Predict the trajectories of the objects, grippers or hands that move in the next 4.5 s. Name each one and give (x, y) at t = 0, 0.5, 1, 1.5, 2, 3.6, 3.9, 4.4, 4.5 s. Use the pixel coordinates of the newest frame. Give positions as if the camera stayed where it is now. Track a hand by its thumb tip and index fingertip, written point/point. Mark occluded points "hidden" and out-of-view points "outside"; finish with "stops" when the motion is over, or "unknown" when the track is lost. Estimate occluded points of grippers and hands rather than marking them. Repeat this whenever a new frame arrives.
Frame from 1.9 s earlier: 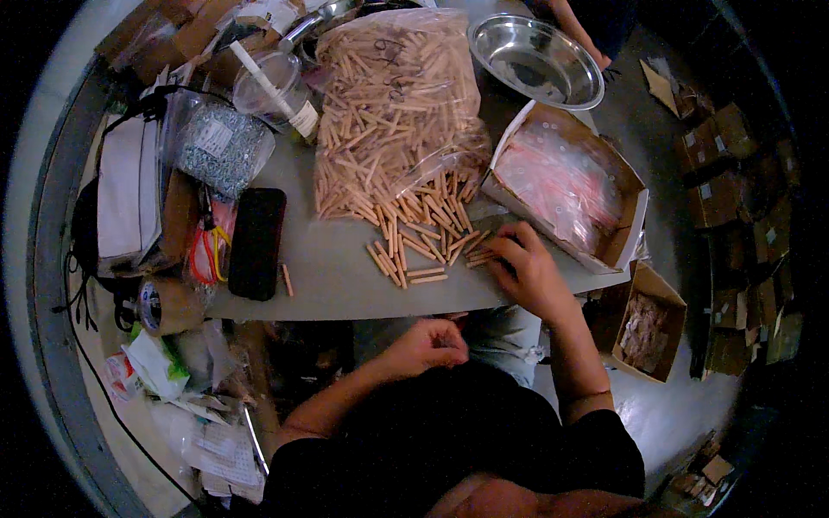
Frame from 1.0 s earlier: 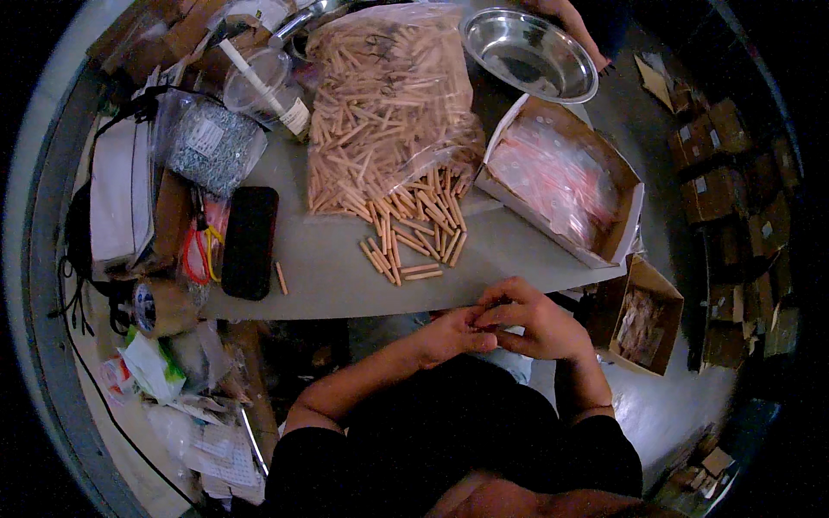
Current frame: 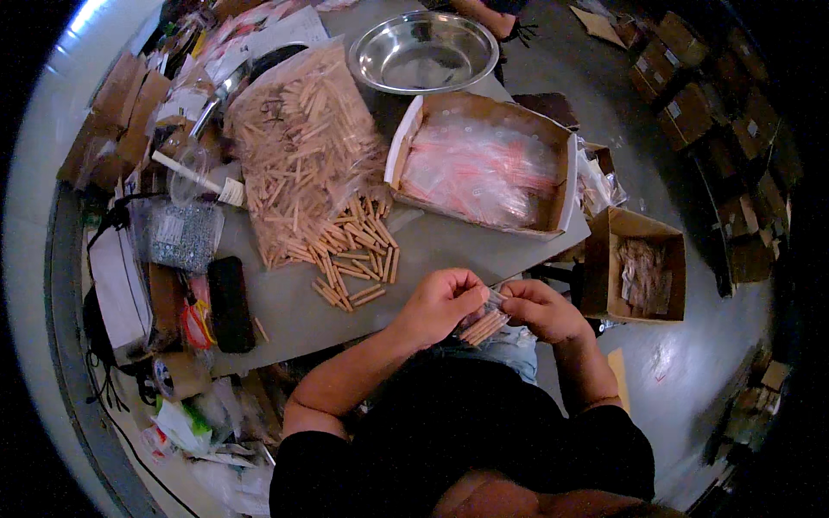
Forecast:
small clear zip bag: (484, 321) (658, 279) hidden hidden hidden hidden hidden hidden hidden
small clear zip bag: hidden hidden hidden (403, 169) (348, 329) (435, 348) stops
bunch of wooden dowels: hidden hidden hidden hidden (397, 263) (419, 318) (420, 329) (421, 337) (421, 340)
left hand: (486, 292)/(482, 300) (448, 188)/(449, 174) (442, 149)/(441, 147) (409, 168)/(399, 165) (353, 326)/(347, 319) (439, 322)/(449, 322) (446, 340)/(451, 332) (442, 349)/(451, 332) (443, 354)/(451, 336)
right hand: (501, 303)/(504, 316) (653, 273)/(651, 278) (542, 292)/(550, 280) (464, 288)/(462, 277) (413, 266)/(393, 256) (440, 315)/(418, 305) (439, 326)/(418, 318) (446, 331)/(418, 326) (447, 334)/(419, 329)

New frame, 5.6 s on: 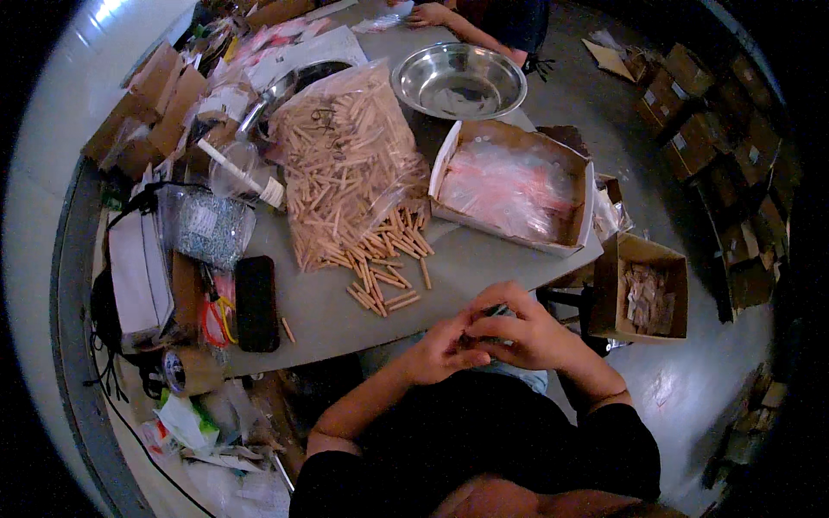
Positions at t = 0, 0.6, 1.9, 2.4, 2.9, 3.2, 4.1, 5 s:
small clear zip bag: (477, 334) (495, 323) (660, 280) hidden hidden hidden hidden hidden
small clear zip bag: hidden hidden hidden hidden (298, 252) (254, 331) (383, 368) (453, 366)
bunch of wooden dowels: hidden hidden hidden hidden hidden hidden (411, 299) (438, 303)
left hand: (487, 361)/(494, 321) (491, 327)/(490, 321) (495, 213)/(498, 203) (485, 180)/(490, 173) (305, 246)/(302, 240) (250, 336)/(250, 333) (384, 382)/(388, 376) (466, 354)/(472, 341)
right hand: (483, 352)/(474, 340) (501, 335)/(503, 323) (649, 289)/(654, 294) (600, 290)/(609, 286) (442, 335)/(438, 326) (329, 349)/(308, 340) (430, 320)/(414, 296) (457, 304)/(446, 293)

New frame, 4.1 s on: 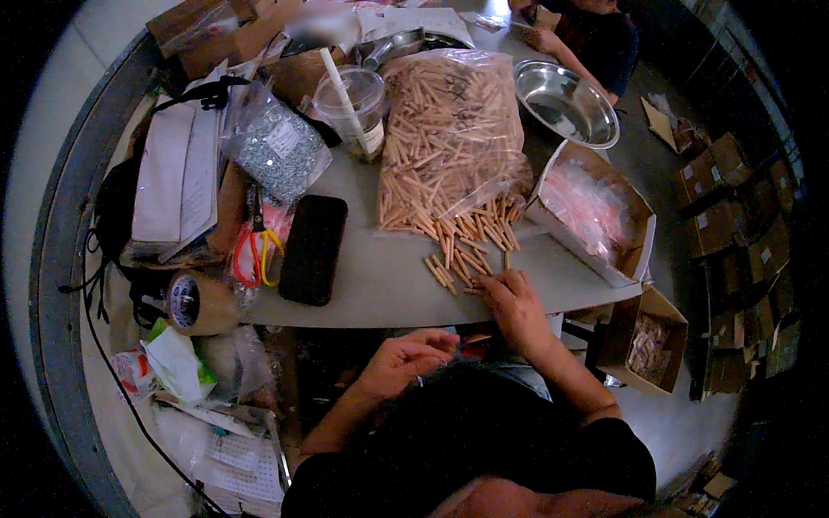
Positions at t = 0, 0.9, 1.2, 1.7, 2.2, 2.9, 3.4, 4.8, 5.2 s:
small clear zip bag: (443, 350) (491, 363) (498, 356) (517, 342) (555, 342) hidden hidden hidden hidden
bunch of wooden dowels: (478, 287) (501, 299) (505, 326) (515, 341) hidden hidden hidden hidden hidden
small clear zip bag: hidden hidden hidden hidden hidden hidden (565, 177) (498, 353) (498, 346)
bunch of wooden dowels: hidden hidden hidden hidden hidden hidden hidden (502, 302) (501, 332)
left hand: (441, 364)/(444, 359) (508, 354)/(513, 343) (508, 344)/(515, 337) (531, 358)/(534, 334) (549, 339)/(550, 332) (553, 194)/(553, 194) (568, 177)/(566, 171) (511, 339)/(511, 338) (511, 353)/(515, 345)
right hand: (489, 313)/(483, 285) (519, 304)/(511, 291) (517, 328)/(502, 319) (530, 350)/(530, 342) (556, 348)/(564, 341) (652, 338)/(656, 341) (610, 320)/(618, 319) (517, 300)/(503, 288) (519, 343)/(506, 333)

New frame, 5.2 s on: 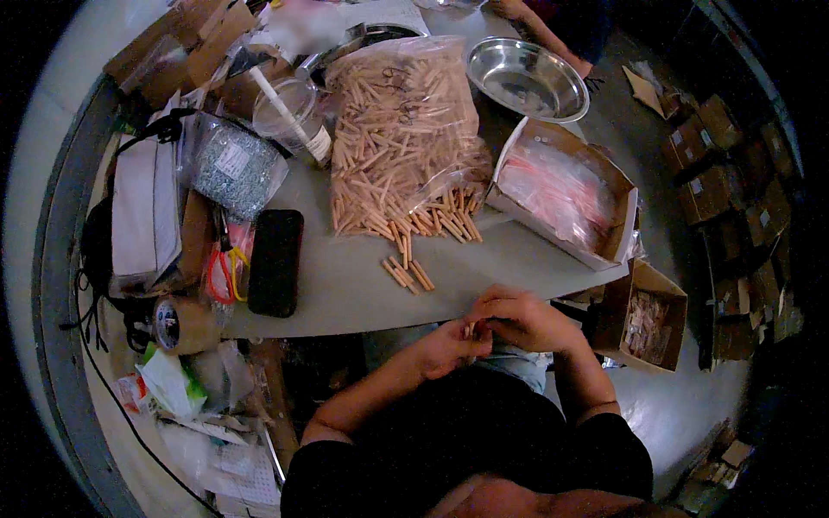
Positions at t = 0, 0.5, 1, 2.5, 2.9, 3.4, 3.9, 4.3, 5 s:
small clear zip bag: (474, 341) (493, 319) (530, 318) hidden hidden hidden hidden hidden hidden
bunch of wooden dowels: (470, 329) (500, 325) (530, 321) hidden hidden hidden hidden hidden hidden
small clear zip bag: hidden hidden hidden (370, 307) (396, 339) (455, 345) (460, 340) (457, 336) (464, 339)
bunch of wooden dowels: (403, 275) (403, 275) (403, 275) (398, 268) (434, 286) (446, 297) (456, 333) (454, 327) (464, 337)
left hand: (487, 348)/(493, 338) (494, 327)/(491, 307) (513, 309)/(510, 303) (359, 301)/(364, 298) (399, 349)/(397, 351) (470, 350)/(472, 344) (474, 347)/(476, 335) (467, 343)/(474, 327) (475, 356)/(483, 333)
right hand: (491, 339)/(475, 329) (508, 334)/(510, 323) (542, 327)/(549, 321) (413, 288)/(406, 270) (454, 298)/(449, 286) (473, 299)/(457, 287) (477, 335)/(454, 330) (479, 330)/(464, 332) (494, 341)/(483, 339)

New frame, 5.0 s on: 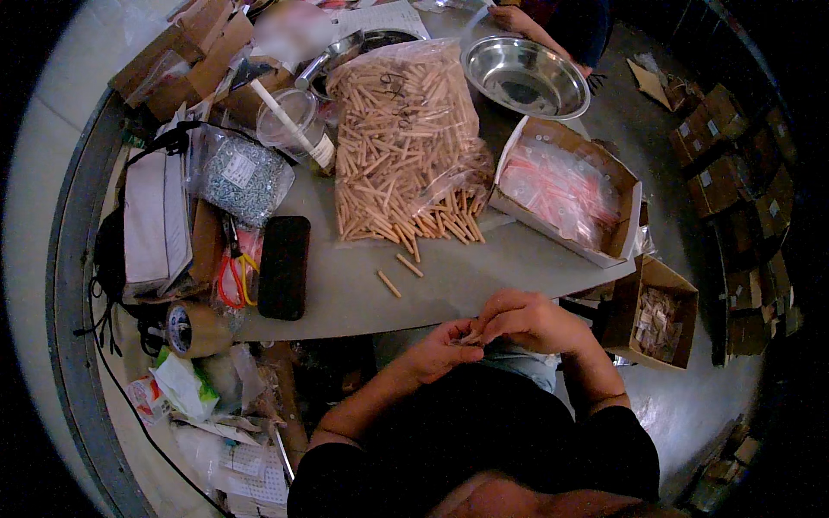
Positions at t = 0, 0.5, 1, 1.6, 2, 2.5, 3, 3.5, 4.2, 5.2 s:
small clear zip bag: (469, 339) (468, 344) (477, 325) (531, 321) (596, 316) hidden hidden hidden hidden hidden
small clear zip bag: hidden hidden hidden hidden hidden (529, 166) (500, 181) (430, 339) (464, 346) (468, 346)
bunch of wooden dowels: hidden hidden hidden hidden hidden hidden hidden (467, 221) (465, 238) (483, 264)
left hand: (481, 356)/(490, 334) (488, 368)/(497, 339) (496, 339)/(489, 302) (524, 321)/(521, 317) (567, 279)/(568, 270) (535, 168)/(536, 163) (503, 156)/(503, 157) (431, 343)/(422, 344) (480, 363)/(478, 356) (487, 361)/(479, 358)
right hand: (499, 341)/(487, 340) (490, 348)/(479, 340) (498, 341)/(496, 331) (539, 332)/(542, 324) (606, 320)/(614, 320) (646, 319)/(653, 319) (558, 311)/(564, 298) (463, 237)/(468, 228) (476, 263)/(463, 238) (496, 278)/(502, 267)

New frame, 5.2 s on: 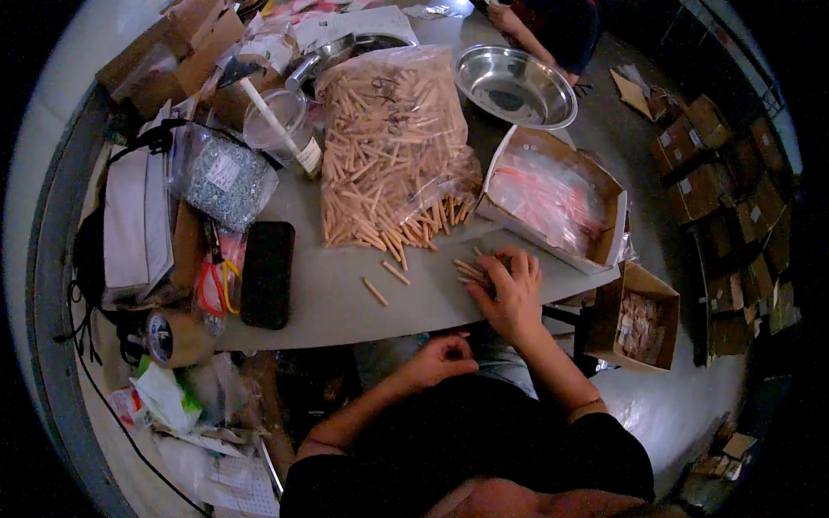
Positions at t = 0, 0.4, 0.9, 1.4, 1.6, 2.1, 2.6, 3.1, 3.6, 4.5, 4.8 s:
small clear zip bag: (455, 354) (464, 348) (460, 357) (473, 342) (490, 333) (533, 323) hidden hidden hidden hidden hidden
bunch of wooden dowels: (470, 272) (467, 296) (464, 326) (492, 326) (503, 326) (532, 326) hidden hidden hidden hidden hidden
single wooden dowel: (479, 254) (501, 267) (501, 267) (501, 267) (501, 267) (501, 267) (501, 267) (501, 267) (497, 267) hidden hidden
small clear zip bag: hidden hidden hidden hidden hidden hidden (543, 208) (522, 192) (433, 271) (350, 345) (358, 355)
bunch of wooden dowels: hidden hidden hidden hidden hidden hidden hidden hidden hidden (390, 273) (411, 281)
left hand: (474, 368)/(465, 365) (481, 359)/(484, 342) (473, 340)/(475, 339) (488, 354)/(491, 329) (484, 341)/(481, 323) (521, 307)/(519, 303) (533, 217)/(539, 211) (529, 193)/(525, 186) (442, 260)/(416, 267) (338, 329)/(340, 317) (353, 351)/(356, 347)
right hand: (483, 286)/(489, 275) (481, 304)/(479, 288) (480, 328)/(463, 315) (486, 350)/(483, 343) (499, 343)/(503, 334) (547, 329)/(556, 325) (633, 316)/(639, 318) (557, 313)/(565, 307) (500, 281)/(506, 273) (406, 289)/(406, 280) (437, 293)/(435, 283)

